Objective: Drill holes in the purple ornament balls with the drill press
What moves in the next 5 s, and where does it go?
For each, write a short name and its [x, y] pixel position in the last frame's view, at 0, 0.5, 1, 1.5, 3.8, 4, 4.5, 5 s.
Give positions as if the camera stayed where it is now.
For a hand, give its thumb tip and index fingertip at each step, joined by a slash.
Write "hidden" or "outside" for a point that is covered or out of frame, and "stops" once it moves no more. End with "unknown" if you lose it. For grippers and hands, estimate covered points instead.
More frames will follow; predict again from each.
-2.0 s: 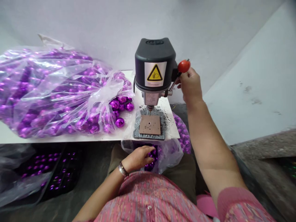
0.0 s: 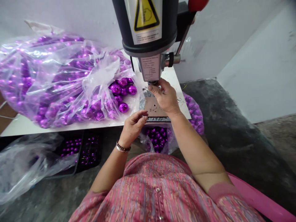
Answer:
left hand: [148, 117]/[147, 113] [148, 125]/[149, 121] [147, 127]/[149, 122] [146, 133]/[148, 129] [146, 88]/[146, 82] [143, 87]/[144, 80] [147, 87]/[146, 82] [146, 86]/[147, 80]
right hand: [147, 85]/[148, 82] [150, 83]/[150, 82] [146, 85]/[155, 81] [152, 84]/[158, 79] [155, 79]/[148, 79] [159, 79]/[151, 76] [158, 79]/[153, 78] [161, 83]/[154, 79]

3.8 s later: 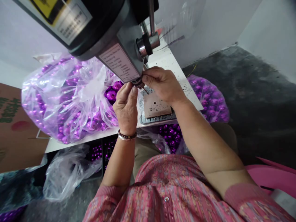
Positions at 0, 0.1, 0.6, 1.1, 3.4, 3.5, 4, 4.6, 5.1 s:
left hand: [133, 89]/[133, 82] [129, 89]/[130, 81] [133, 89]/[133, 82] [133, 88]/[133, 80] [137, 84]/[138, 78] [137, 83]/[138, 78] [137, 88]/[136, 81] [140, 82]/[139, 80] [140, 82]/[139, 79]
right hand: [138, 77]/[135, 78] [143, 76]/[138, 73] [143, 76]/[142, 74] [147, 79]/[143, 76] [138, 81]/[133, 79] [135, 82]/[134, 78] [144, 88]/[142, 82] [137, 86]/[139, 81] [138, 86]/[138, 81]

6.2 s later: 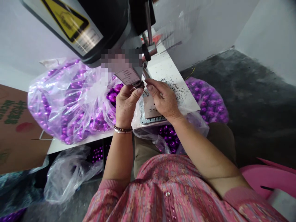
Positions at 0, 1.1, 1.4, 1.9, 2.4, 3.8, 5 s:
shiny purple ornament ball: hidden [128, 114] [130, 115] [132, 114] [133, 114] [143, 119] [143, 129]
left hand: [141, 89]/[140, 84] [129, 117]/[124, 111] [132, 118]/[127, 111] [136, 117]/[128, 111] [136, 117]/[128, 111] [135, 119]/[147, 115] [137, 130]/[143, 129]
right hand: [149, 87]/[144, 83] [183, 85]/[182, 90] [166, 79]/[170, 85] [144, 97]/[146, 91] [146, 96]/[147, 90] [142, 130]/[144, 109] [146, 137]/[140, 125]

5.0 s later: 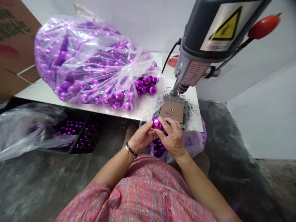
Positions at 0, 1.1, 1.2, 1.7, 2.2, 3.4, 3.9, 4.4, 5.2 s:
shiny purple ornament ball: hidden hidden hidden [146, 101] [146, 101] [145, 111] [146, 115] [164, 104] [173, 105]
left hand: [154, 121]/[158, 123] [140, 100]/[127, 90] [138, 97]/[130, 90] [129, 106]/[124, 96] [140, 103]/[140, 96] [141, 106]/[146, 109] [146, 114]/[147, 114] [169, 106]/[165, 102] [175, 111]/[172, 101]
right hand: [155, 131]/[157, 118] [169, 157]/[172, 154] stops

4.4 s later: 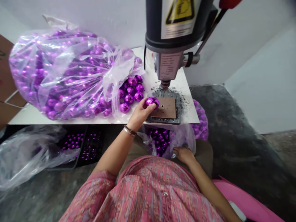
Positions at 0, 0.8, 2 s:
shiny purple ornament ball: [152, 103] [163, 101] [163, 101]
left hand: [156, 104]/[153, 100] [166, 107]/[162, 97] [166, 108]/[162, 97]
right hand: [172, 153]/[175, 149] [172, 151]/[174, 149] [161, 103]/[164, 97]

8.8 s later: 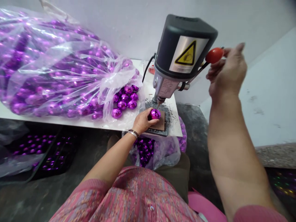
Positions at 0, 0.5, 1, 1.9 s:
drill press lever with red knob: [214, 55] [222, 54] [216, 72] [220, 86]
right hand: [244, 36]/[219, 52] [219, 35]/[205, 58] [224, 49]/[220, 71] [210, 81]/[206, 83]

